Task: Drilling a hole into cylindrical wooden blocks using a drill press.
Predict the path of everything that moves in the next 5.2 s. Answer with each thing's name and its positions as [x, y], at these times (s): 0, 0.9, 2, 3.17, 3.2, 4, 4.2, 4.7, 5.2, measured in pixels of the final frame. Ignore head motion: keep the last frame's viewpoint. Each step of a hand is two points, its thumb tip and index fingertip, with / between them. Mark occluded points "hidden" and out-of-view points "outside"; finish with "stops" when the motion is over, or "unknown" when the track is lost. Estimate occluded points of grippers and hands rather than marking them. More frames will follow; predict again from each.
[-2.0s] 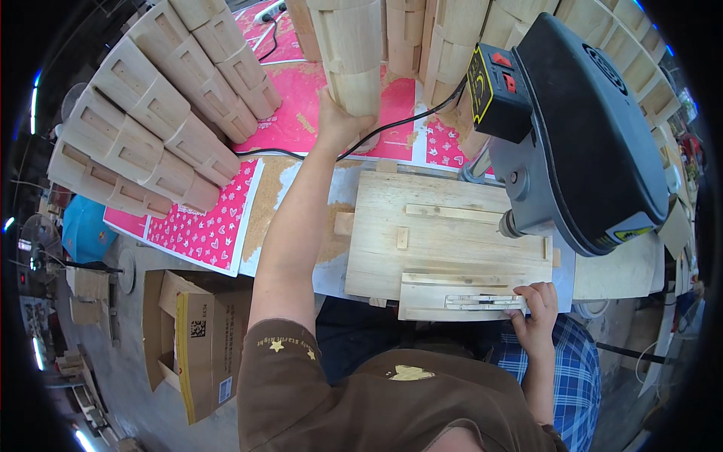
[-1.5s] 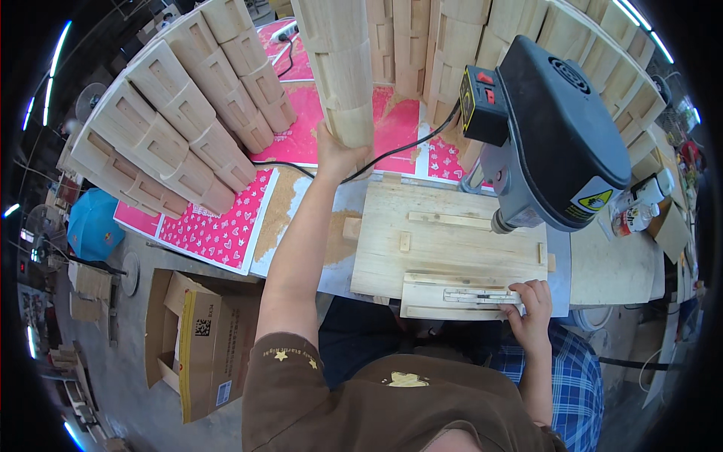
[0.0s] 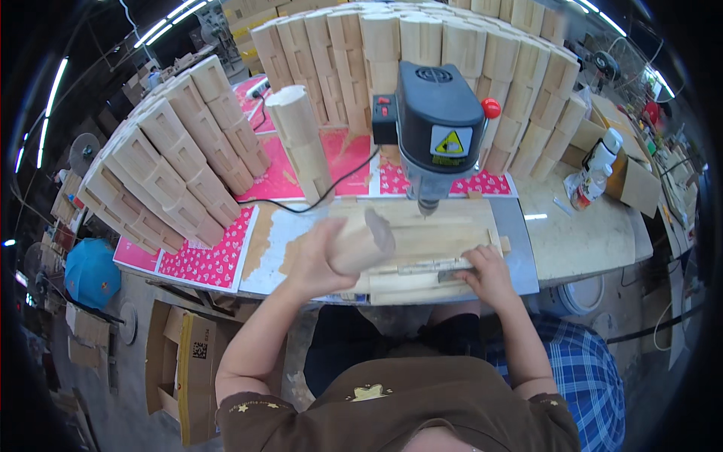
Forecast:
cylindrical wooden block: [361, 241] [412, 267] [407, 235] [421, 237] [427, 237] [430, 234] [426, 231] [429, 232] [373, 259]
wooden jig with metal guide: [435, 277] [448, 265] [446, 235] [461, 236] [467, 236] [464, 233] [462, 230] [463, 232] [442, 248]
drill press lever with red knob: [490, 108] [490, 108] [490, 108] [498, 115] [496, 109] [482, 228] [511, 164] [492, 109] [492, 109]
left hand: [352, 270]/[342, 216] [390, 291]/[403, 246] [392, 263]/[386, 242] [400, 259]/[395, 244] [404, 259]/[399, 244] [411, 260]/[405, 236] [408, 259]/[403, 234] [415, 256]/[408, 236] [356, 277]/[349, 264]
right hand: [461, 276]/[466, 258] [462, 265]/[466, 246] [504, 102]/[506, 97] [487, 100]/[493, 118] [486, 96]/[491, 113] [474, 218]/[472, 214] [494, 148]/[496, 152] [477, 219]/[476, 202] [470, 242]/[473, 226]

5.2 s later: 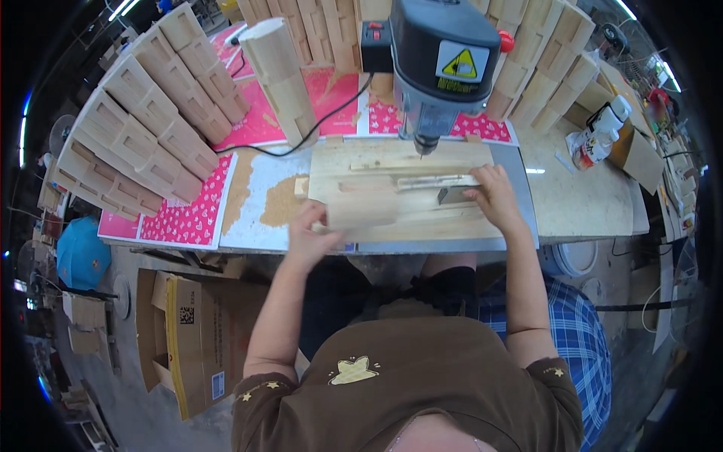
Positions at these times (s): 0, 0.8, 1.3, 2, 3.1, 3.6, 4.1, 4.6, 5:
cylindrical wooden block: [361, 207] [365, 215] [416, 201] [401, 177] [399, 179] [422, 178] [425, 178] [424, 177] [397, 185]
wooden jig with metal guide: [438, 197] [439, 214] [455, 206] [444, 180] [442, 181] [463, 179] [464, 181] [465, 179] [447, 183]
drill press lever with red knob: [505, 42] [505, 42] [505, 42] [505, 42] [524, 143] [535, 89] [488, 176] [512, 57] [512, 53]
left hand: [343, 227]/[335, 213] [349, 198]/[341, 219] [391, 211]/[380, 205] [385, 210]/[373, 177] [385, 209]/[375, 178] [406, 205]/[394, 179] [408, 205]/[398, 178] [408, 205]/[398, 178] [381, 208]/[374, 191]
right hand: [469, 191]/[473, 175] [470, 207]/[473, 189] [465, 203]/[471, 184] [496, 106]/[507, 86] [506, 121]/[506, 129] [512, 74]/[511, 81] [477, 164]/[474, 160] [496, 57]/[490, 61] [468, 180]/[471, 164]

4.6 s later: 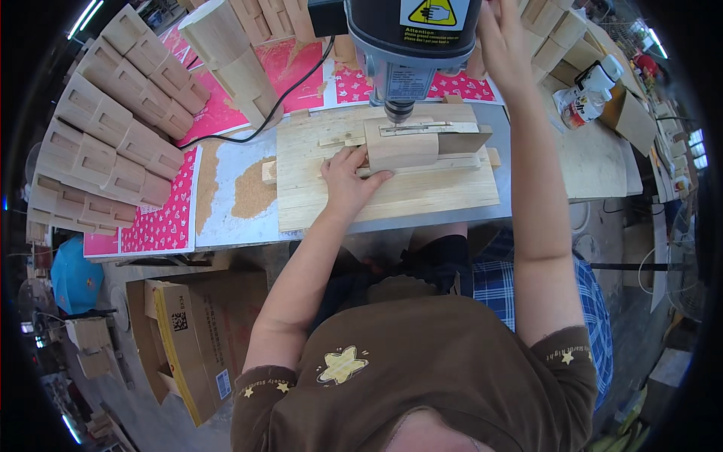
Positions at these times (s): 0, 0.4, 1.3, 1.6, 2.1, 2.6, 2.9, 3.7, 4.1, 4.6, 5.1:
cylindrical wooden block: [401, 145] [370, 159] [384, 184] [391, 150] [373, 149] [372, 150] [373, 149] [399, 144] [403, 144] [402, 144] [381, 154]
wooden jig with metal guide: [447, 144] [427, 149] [432, 179] [436, 144] [422, 146] [421, 146] [422, 145] [445, 143] [445, 144] [449, 142] [433, 147]
drill press lever with red knob: [494, 7] [493, 3] outside outside outside [523, 87] [476, 140] [523, 40] [472, 139] outside outside
left hand: [387, 177]/[373, 148] [357, 184]/[347, 166] [362, 171]/[359, 183] [377, 189]/[356, 157] [360, 183]/[345, 151] [359, 182]/[343, 152] [360, 182]/[345, 152] [387, 176]/[376, 149] [385, 176]/[374, 150] [388, 177]/[377, 150] [368, 178]/[359, 161]
right hand: [474, 6]/[467, 11] [451, 144]/[453, 126] [439, 174]/[438, 152] [443, 148]/[443, 126] [493, 53]/[502, 33] [497, 64]/[494, 70] [457, 128]/[453, 121] [504, 22]/[502, 34] [456, 126]/[451, 120] outside [450, 146]/[460, 132]

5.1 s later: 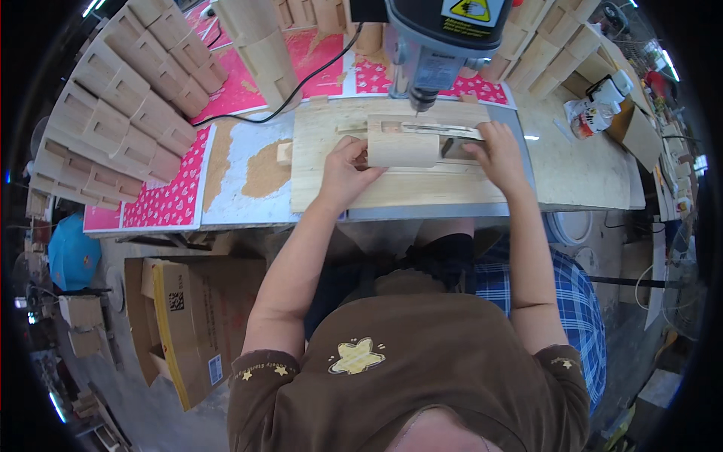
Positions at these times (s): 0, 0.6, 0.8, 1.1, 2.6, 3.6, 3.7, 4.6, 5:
cylindrical wooden block: [403, 141] [343, 194] [345, 199] [240, 172] [137, 204] [142, 189] stops
cylindrical wooden block: [245, 16] hidden hidden hidden hidden [243, 6] [241, 7] [338, 184] [363, 187]
wooden jig with metal guide: [450, 144] [416, 193] [419, 198] [439, 197] [434, 182] [417, 188] [417, 186] [430, 177] [425, 183]
left hand: [384, 167]/[377, 150] [321, 224]/[315, 201] [319, 228]/[315, 204] [216, 179]/[226, 175] [154, 202]/[138, 208] [281, 27]/[217, 16] [278, 23]/[215, 16] [320, 214]/[335, 148] [341, 215]/[360, 158]
right hand: [466, 143]/[476, 131] [445, 188]/[457, 170] [451, 194]/[460, 175] [482, 193]/[488, 180] [472, 190]/[478, 171] [457, 193]/[463, 174] [455, 192]/[462, 173] [463, 176]/[464, 157] [455, 179]/[457, 159]

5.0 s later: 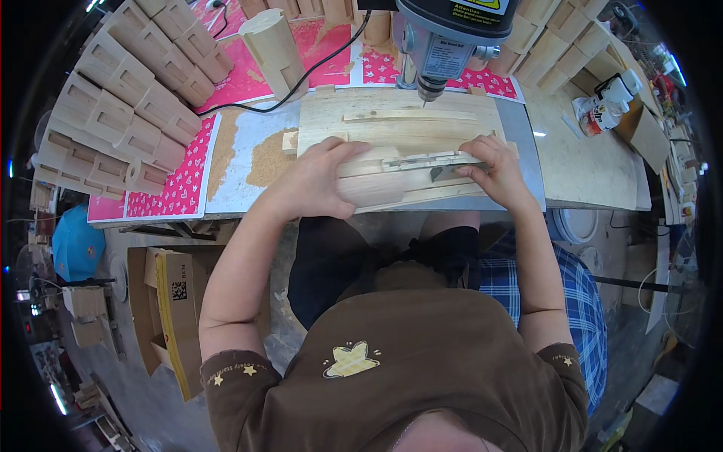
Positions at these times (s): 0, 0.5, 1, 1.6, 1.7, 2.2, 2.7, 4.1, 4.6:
cylindrical wooden block: [368, 176] [412, 132] [401, 131] [398, 133] [400, 133] [404, 131] [426, 131] [332, 140] [377, 156]
wooden jig with metal guide: [432, 174] [455, 135] [447, 132] [445, 133] [447, 132] [450, 132] [470, 133] [437, 146] [437, 156]
drill press lever with red knob: outside outside [535, 41] [538, 105] [519, 122] [552, 39] [543, 101] hidden hidden
left hand: [346, 204]/[365, 147] [395, 171]/[375, 137] [380, 163]/[368, 134] [377, 164]/[365, 137] [378, 165]/[367, 137] [384, 165]/[373, 136] [401, 162]/[392, 131] [327, 165]/[316, 160] [355, 139]/[351, 161]
right hand: [462, 171]/[464, 150] [463, 138]/[466, 118] [494, 75]/[498, 63] [517, 86]/[515, 94] [499, 108]/[496, 107] [531, 19]/[525, 28] [521, 77]/[517, 82] [469, 142]/[468, 122] [460, 152]/[458, 130]

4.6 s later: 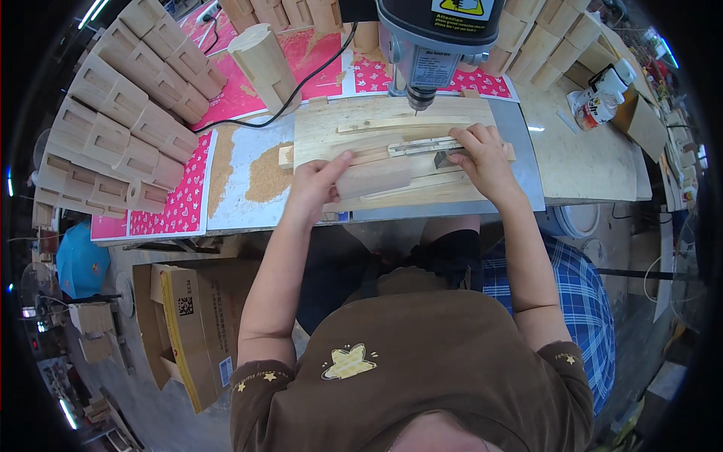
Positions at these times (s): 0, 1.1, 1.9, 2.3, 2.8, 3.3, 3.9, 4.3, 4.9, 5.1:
cylindrical wooden block: [372, 167] [397, 139] [398, 140] [401, 138] [420, 137] [419, 138] [407, 138] [311, 171] [410, 157] [414, 133]
wooden jig with metal guide: [432, 163] [444, 139] [444, 139] [447, 138] [465, 137] [464, 136] [453, 141] [421, 167] [455, 159] [456, 134]
drill press lever with red knob: hidden hidden [492, 125] [528, 0] [527, 112] [542, 79] outside stops
left hand: [348, 151]/[347, 173] [379, 173]/[363, 142] [379, 174]/[364, 143] [383, 172]/[369, 142] [398, 169]/[388, 139] [399, 169]/[386, 139] [384, 168]/[373, 147] [287, 170]/[290, 178] [394, 186]/[376, 160] [399, 185]/[379, 139]
right hand: [454, 157]/[451, 135] outside [478, 118]/[476, 112] outside [503, 96]/[499, 97] [517, 59]/[511, 61] [462, 145]/[466, 119] [453, 158]/[456, 138] [458, 159]/[459, 134] [459, 138]/[461, 108]

